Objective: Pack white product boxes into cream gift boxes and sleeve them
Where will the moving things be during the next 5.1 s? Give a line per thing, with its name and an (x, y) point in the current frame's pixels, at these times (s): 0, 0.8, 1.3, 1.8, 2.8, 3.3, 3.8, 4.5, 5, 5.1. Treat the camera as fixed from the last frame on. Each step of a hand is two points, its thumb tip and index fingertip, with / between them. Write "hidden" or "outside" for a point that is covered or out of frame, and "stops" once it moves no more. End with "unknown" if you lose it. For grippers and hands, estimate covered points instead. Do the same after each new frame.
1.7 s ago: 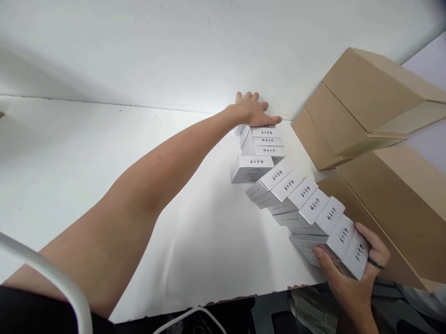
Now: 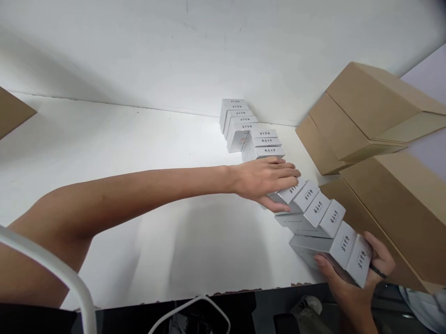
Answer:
row of white product boxes: (297, 199) (292, 191) (293, 192) (291, 190) (288, 187) (286, 187) (285, 188) (259, 210) (250, 206) (250, 204)
pair of white product boxes: (240, 127) (240, 127) (240, 127) (240, 127) (240, 126) (238, 129) (237, 132) (204, 152) (201, 148) (200, 149)
pair of white product boxes: (233, 109) (233, 109) (233, 109) (233, 109) (230, 115) (229, 119) (228, 123) (192, 129) (192, 130) (188, 125)
left hand: (288, 212)/(289, 191) (296, 180)/(292, 153) (281, 175)/(279, 149) (280, 162)/(277, 149) (246, 95)/(238, 97) unknown
right hand: (307, 252)/(363, 234) (310, 252)/(369, 236) (309, 252)/(367, 236) (306, 246)/(368, 239) (346, 260)/(364, 253) (369, 240)/(337, 216) (350, 233)/(356, 223) (287, 276)/(292, 278) unknown

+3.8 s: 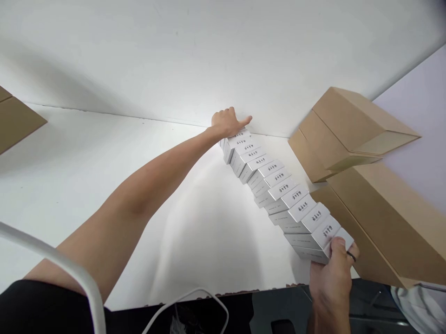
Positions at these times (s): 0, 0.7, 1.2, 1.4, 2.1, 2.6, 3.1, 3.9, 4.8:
row of white product boxes: (280, 195) (257, 215) (249, 212) (250, 211) (248, 186) (242, 144) (244, 136) (241, 135) (246, 135)
pair of white product boxes: (236, 144) (207, 162) (206, 159) (205, 159) (191, 152) (191, 138) (194, 131) (196, 128) (199, 128)
pair of white product boxes: (229, 135) (198, 142) (197, 142) (194, 138) (174, 137) (168, 127) (170, 123) (182, 124) (182, 124)
left hand: (252, 118)/(235, 117) (185, 144)/(181, 139) (213, 168)/(222, 146) (204, 187)/(225, 158) (204, 181)/(214, 149) (213, 148)/(206, 123) (214, 139)/(202, 110) (197, 137)/(187, 120) (198, 137)/(195, 118)
right hand: (338, 236)/(344, 227) (284, 279)/(288, 280) unknown

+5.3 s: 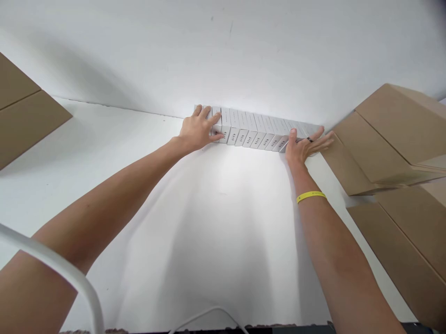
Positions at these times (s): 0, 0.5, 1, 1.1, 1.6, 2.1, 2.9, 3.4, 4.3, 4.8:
pair of white product boxes: (223, 125) (221, 126) (221, 128) (220, 128) (217, 130) (217, 132) (223, 223) (213, 228) (211, 252) (211, 260)
pair of white product boxes: (206, 121) (202, 122) (201, 130) (200, 131) (199, 134) (200, 136) (204, 206) (189, 205) (205, 215) (207, 220)
left hand: (221, 136)/(221, 117) (220, 137)/(219, 117) (225, 144)/(223, 120) (227, 145)/(228, 117) (224, 146)/(225, 117) (226, 146)/(229, 113) (215, 265)/(249, 210) (217, 274)/(181, 230) (197, 279)/(194, 217) (201, 298)/(190, 212)
right hand: (291, 131)/(322, 126) (288, 142)/(310, 133) (235, 153)/(233, 144) (233, 157)/(230, 147) (238, 185)/(234, 176) (240, 199)/(236, 189) (226, 229)/(229, 180) (220, 249)/(202, 178) (214, 277)/(216, 204) (219, 297)/(222, 208)

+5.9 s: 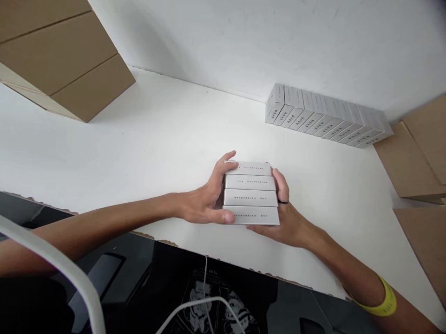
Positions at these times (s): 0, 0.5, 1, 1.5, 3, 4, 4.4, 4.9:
pair of white product boxes: (251, 207) (249, 209) (254, 215) (296, 208) (259, 209) (280, 220) (312, 194) (313, 183)
pair of white product boxes: (249, 175) (249, 177) (250, 177) (249, 176) (250, 174) (251, 175) (251, 176) (256, 198)
left hand: (232, 228)/(243, 166) (235, 221)/(241, 167) (233, 220)/(240, 167) (235, 221)/(240, 166) (237, 234)/(242, 168) (235, 197)/(239, 171) (235, 195)/(238, 171) (239, 212)/(248, 180)
right hand: (247, 228)/(274, 168) (249, 225)/(265, 205) (253, 228)/(267, 209) (295, 225)/(294, 202) (265, 227)/(279, 189) (286, 232)/(284, 202) (316, 208)/(316, 187) (319, 179)/(316, 176)

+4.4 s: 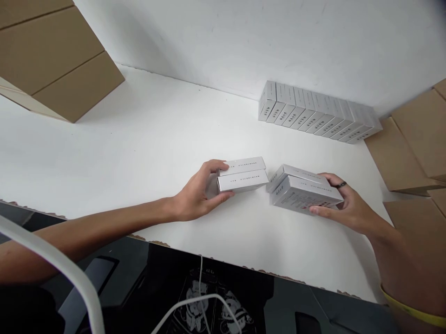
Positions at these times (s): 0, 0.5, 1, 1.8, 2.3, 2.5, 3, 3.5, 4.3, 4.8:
pair of white product boxes: (305, 190) (305, 180) (277, 168) (268, 164) (255, 191) (257, 189) (256, 181) (267, 176) (260, 172) (255, 175)
pair of white product boxes: (242, 174) (248, 196) (251, 215) (251, 217) (248, 224) (247, 227) (247, 210) (247, 203) (248, 197) (249, 205)
left hand: (228, 194)/(229, 169) (232, 210)/(239, 179) (234, 217)/(247, 202) (236, 226)/(244, 198) unknown
right hand: (309, 204)/(308, 183) (311, 175)/(308, 172) (281, 154)/(281, 169) (298, 140)/(291, 160) (262, 172)/(268, 181) (286, 164)/(271, 169) (267, 224)/(272, 164) (273, 197)/(275, 163) (254, 233)/(280, 158) (245, 230)/(266, 168)

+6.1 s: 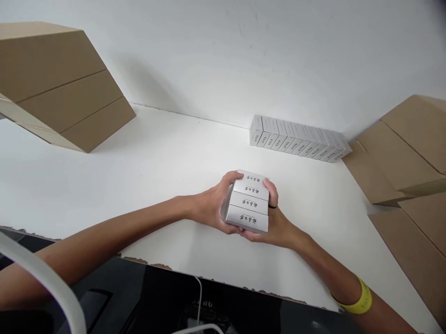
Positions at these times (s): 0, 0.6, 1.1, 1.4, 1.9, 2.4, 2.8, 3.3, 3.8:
pair of white product boxes: (251, 185) (196, 172) (160, 154) (198, 166) (221, 188) (236, 205) (243, 225) (245, 226) (200, 197)
pair of white product boxes: (247, 212) (195, 185) (160, 167) (215, 183) (247, 183) (246, 180) (246, 194) (248, 195) (203, 184)
left hand: (238, 235)/(250, 178) (192, 174)/(197, 178) (158, 158)/(158, 158) (220, 205)/(179, 162) (216, 213)/(210, 162) (228, 236)/(243, 174) (235, 255)/(259, 188) (231, 261)/(257, 197) (197, 195)/(204, 184)
right hand: (242, 233)/(261, 176) (223, 195)/(229, 184) (221, 203)/(232, 190) (200, 211)/(222, 186) (233, 224)/(263, 185) (221, 234)/(252, 177) (234, 250)/(237, 199) (239, 253)/(231, 220) unknown

